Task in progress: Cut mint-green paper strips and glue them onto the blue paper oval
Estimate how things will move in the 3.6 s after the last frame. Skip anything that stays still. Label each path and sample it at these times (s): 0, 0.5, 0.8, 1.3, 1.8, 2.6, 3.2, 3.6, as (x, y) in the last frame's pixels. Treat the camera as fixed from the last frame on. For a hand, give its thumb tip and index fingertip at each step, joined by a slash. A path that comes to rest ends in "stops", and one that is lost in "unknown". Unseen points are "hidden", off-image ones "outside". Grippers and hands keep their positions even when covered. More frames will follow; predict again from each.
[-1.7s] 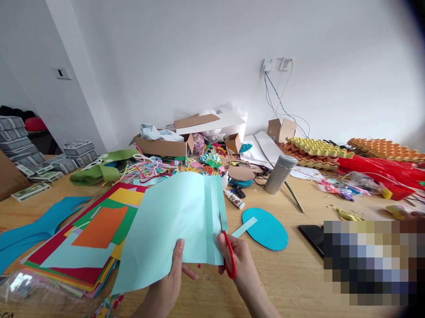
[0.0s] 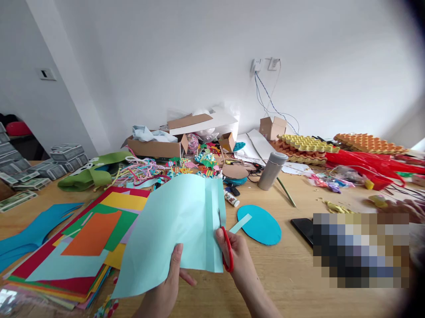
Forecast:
left hand: (186, 246)/(190, 262) (187, 246)/(190, 268) (186, 245)/(190, 266) (186, 249)/(189, 273) (187, 251)/(189, 269) (187, 251)/(191, 276) (188, 252)/(191, 279) unknown
right hand: (214, 228)/(224, 251) (216, 228)/(223, 250) (214, 228)/(221, 249) (218, 225)/(226, 249) (220, 224)/(224, 251) stops

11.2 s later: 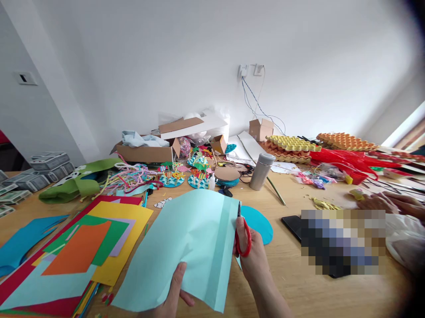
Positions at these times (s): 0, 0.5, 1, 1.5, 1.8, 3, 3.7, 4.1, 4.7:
mint-green paper sheet: (182, 248) (144, 226) (135, 232) (135, 237) (138, 237) (137, 238) (139, 239) (140, 240) (143, 240)
red-handled scissors: (241, 229) (209, 255) (196, 267) (195, 267) (195, 267) (196, 266) (198, 264) stops
mint-green paper strip: (238, 256) (227, 250) stops
left hand: (185, 266)/(190, 294) (151, 242)/(161, 250) (153, 243)/(159, 250) (155, 244)/(163, 257) (156, 244)/(162, 258) (157, 247)/(159, 249) (156, 244)/(167, 266) (160, 245)/(169, 267) (162, 247)/(168, 256)
right hand: (238, 216)/(236, 240) (200, 243)/(198, 264) (182, 267)/(192, 285) (183, 263)/(188, 284) (182, 262)/(187, 283) (183, 260)/(192, 281) (181, 261)/(194, 276) (185, 257)/(193, 275) (186, 253)/(193, 275)

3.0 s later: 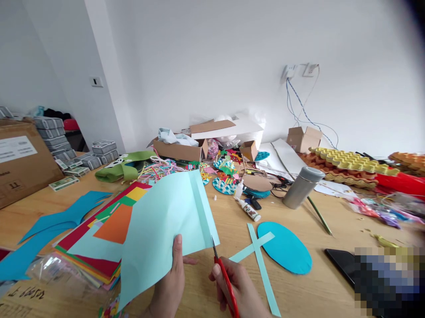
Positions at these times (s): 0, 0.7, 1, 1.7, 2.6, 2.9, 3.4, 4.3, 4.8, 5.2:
mint-green paper sheet: (167, 226) (169, 227) (170, 229) (172, 230) (171, 231) (175, 228) (175, 231) stops
left hand: (184, 240)/(185, 243) (185, 237)/(192, 261) (189, 239)/(193, 263) (190, 242)/(193, 252) (192, 244)/(192, 247) (190, 241)/(193, 263) (193, 247)/(194, 254) (195, 244)/(198, 267) (193, 245)/(193, 247) (195, 245)/(197, 263)
right hand: (210, 261)/(214, 284) (207, 261)/(217, 280) (210, 258)/(215, 280) (213, 255)/(215, 278) (214, 255)/(216, 277) (216, 257)/(215, 284) (218, 252)/(213, 278) (218, 250)/(215, 274) (217, 251)/(217, 275) (217, 251)/(219, 275)

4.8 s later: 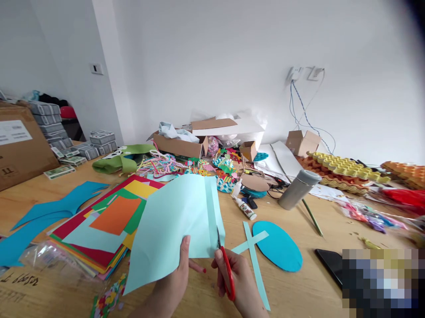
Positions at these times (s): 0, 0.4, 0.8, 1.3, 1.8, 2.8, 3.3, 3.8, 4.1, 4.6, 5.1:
mint-green paper sheet: (173, 226) (174, 226) (176, 228) (179, 227) (177, 228) (177, 227) (179, 230) (179, 229) (177, 230) (180, 232) (182, 234)
red-handled scissors: (224, 260) (224, 260) (226, 259) (226, 259) (226, 258) (225, 257) (229, 256) (229, 256) (231, 256) (234, 255) (238, 255)
left hand: (191, 239)/(191, 241) (193, 240)/(193, 256) (196, 240)/(197, 263) (194, 241)/(196, 261) (195, 244)/(196, 262) (194, 245)/(195, 256) (197, 249)/(196, 256) (194, 248)/(194, 256) (195, 250)/(195, 262) (199, 253)/(196, 271) (203, 256)/(197, 274)
right hand: (215, 246)/(213, 269) (214, 247)/(214, 269) (216, 246)/(219, 270) (215, 246)/(217, 270) (217, 246)/(220, 270) (218, 244)/(215, 269) (219, 244)/(216, 265) (222, 242)/(212, 262) (224, 242)/(213, 261) (227, 240)/(216, 261) (227, 239)/(226, 265)

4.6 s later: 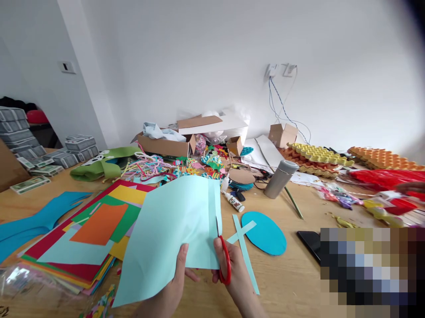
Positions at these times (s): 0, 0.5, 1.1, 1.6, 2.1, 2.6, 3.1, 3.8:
mint-green paper sheet: (169, 233) (171, 235) (172, 235) (176, 238) (175, 239) (178, 240) (180, 241) (182, 243)
red-handled scissors: (222, 248) (226, 248) (225, 247) (230, 246) (232, 245) (233, 243) (236, 242) (238, 241)
left hand: (188, 252)/(187, 269) (193, 254)/(188, 272) (190, 255)/(188, 270) (194, 257)/(189, 278) (195, 260)/(187, 276) (197, 255)/(195, 291) (200, 257)/(198, 294) (201, 257)/(201, 295)
right hand: (215, 235)/(206, 257) (215, 234)/(215, 259) (216, 234)/(215, 257) (222, 231)/(226, 254) (224, 230)/(228, 255) (225, 229)/(230, 253) (227, 228)/(229, 250) (231, 227)/(232, 249)

